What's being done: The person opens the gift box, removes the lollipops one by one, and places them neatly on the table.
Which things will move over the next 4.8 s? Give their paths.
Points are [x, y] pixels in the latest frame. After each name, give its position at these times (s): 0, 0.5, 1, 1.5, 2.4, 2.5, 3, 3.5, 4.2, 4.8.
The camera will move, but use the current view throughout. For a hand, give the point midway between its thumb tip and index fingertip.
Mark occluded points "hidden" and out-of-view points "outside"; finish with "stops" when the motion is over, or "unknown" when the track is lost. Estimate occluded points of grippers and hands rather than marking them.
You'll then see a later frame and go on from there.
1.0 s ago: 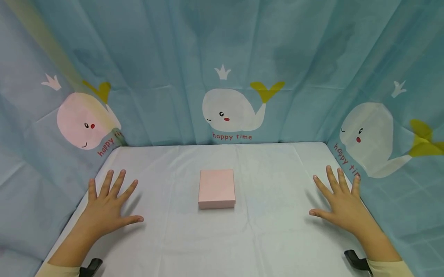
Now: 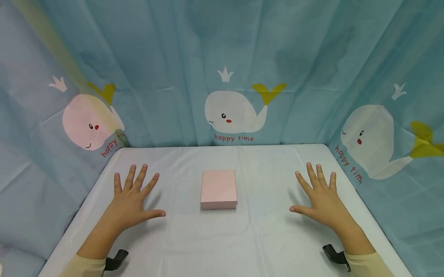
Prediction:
left hand: [156, 195] [167, 194] [180, 196] [190, 197] [199, 196] [201, 198] [200, 198] [201, 197] [201, 195] [202, 193]
right hand: [291, 192] [278, 192] [261, 194] [246, 194] [231, 195] [230, 196] [229, 196] [229, 195] [230, 193] [230, 191]

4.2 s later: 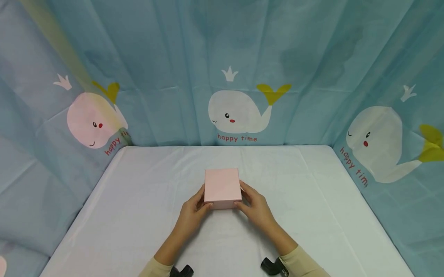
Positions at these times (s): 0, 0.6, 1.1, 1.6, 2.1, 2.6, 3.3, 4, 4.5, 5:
pink gift box lid: [223, 186] [223, 184] [225, 184] [227, 185] [224, 185] [225, 183] [226, 186] [214, 183] [197, 183] [181, 183]
left hand: [204, 195] [204, 194] [205, 195] [206, 197] [208, 201] [209, 202] [206, 198] [193, 196] [176, 195] [158, 195]
right hand: [232, 194] [233, 191] [236, 191] [242, 194] [243, 197] [241, 196] [241, 197] [229, 194] [211, 193] [193, 191]

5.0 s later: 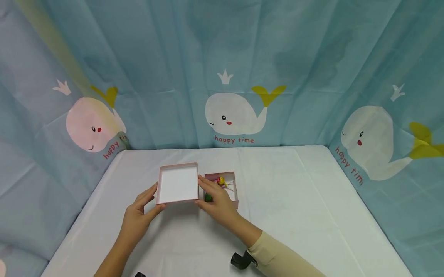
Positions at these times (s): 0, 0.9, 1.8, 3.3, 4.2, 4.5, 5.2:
pink gift box lid: [178, 184] [161, 191] [163, 199] stops
left hand: [156, 196] [139, 201] [142, 210] [147, 200] [192, 195] [200, 196] [202, 198]
right hand: [190, 192] [170, 198] [170, 207] [170, 207] [202, 184] [203, 186] [202, 197]

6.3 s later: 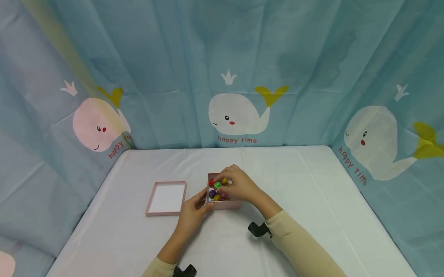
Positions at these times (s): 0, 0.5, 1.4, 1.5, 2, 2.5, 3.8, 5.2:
green lollipop: [218, 185] [238, 177] [255, 179] stops
right hand: [211, 187] [231, 177] [249, 178] [249, 179] [248, 181] [248, 179] [220, 185] [217, 197]

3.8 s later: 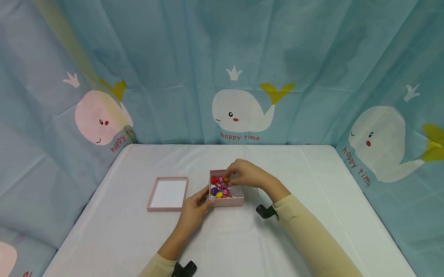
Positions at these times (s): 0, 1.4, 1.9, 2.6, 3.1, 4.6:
pink lollipop: [226, 192] [225, 192] [223, 185] [234, 179] [243, 177] [269, 178]
right hand: [222, 183] [219, 194] [216, 188] [227, 180] [238, 177] [265, 176]

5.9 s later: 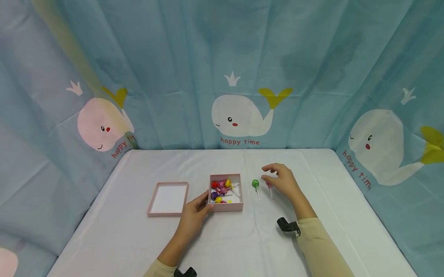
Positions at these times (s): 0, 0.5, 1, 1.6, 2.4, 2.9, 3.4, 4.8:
dark pink lollipop: [224, 202] [224, 202] [224, 202] [223, 201] [221, 199] [223, 185] [237, 182] [283, 178]
right hand: [259, 174] [236, 172] [219, 187] [216, 203] [215, 203] [216, 187] [233, 183] [281, 176]

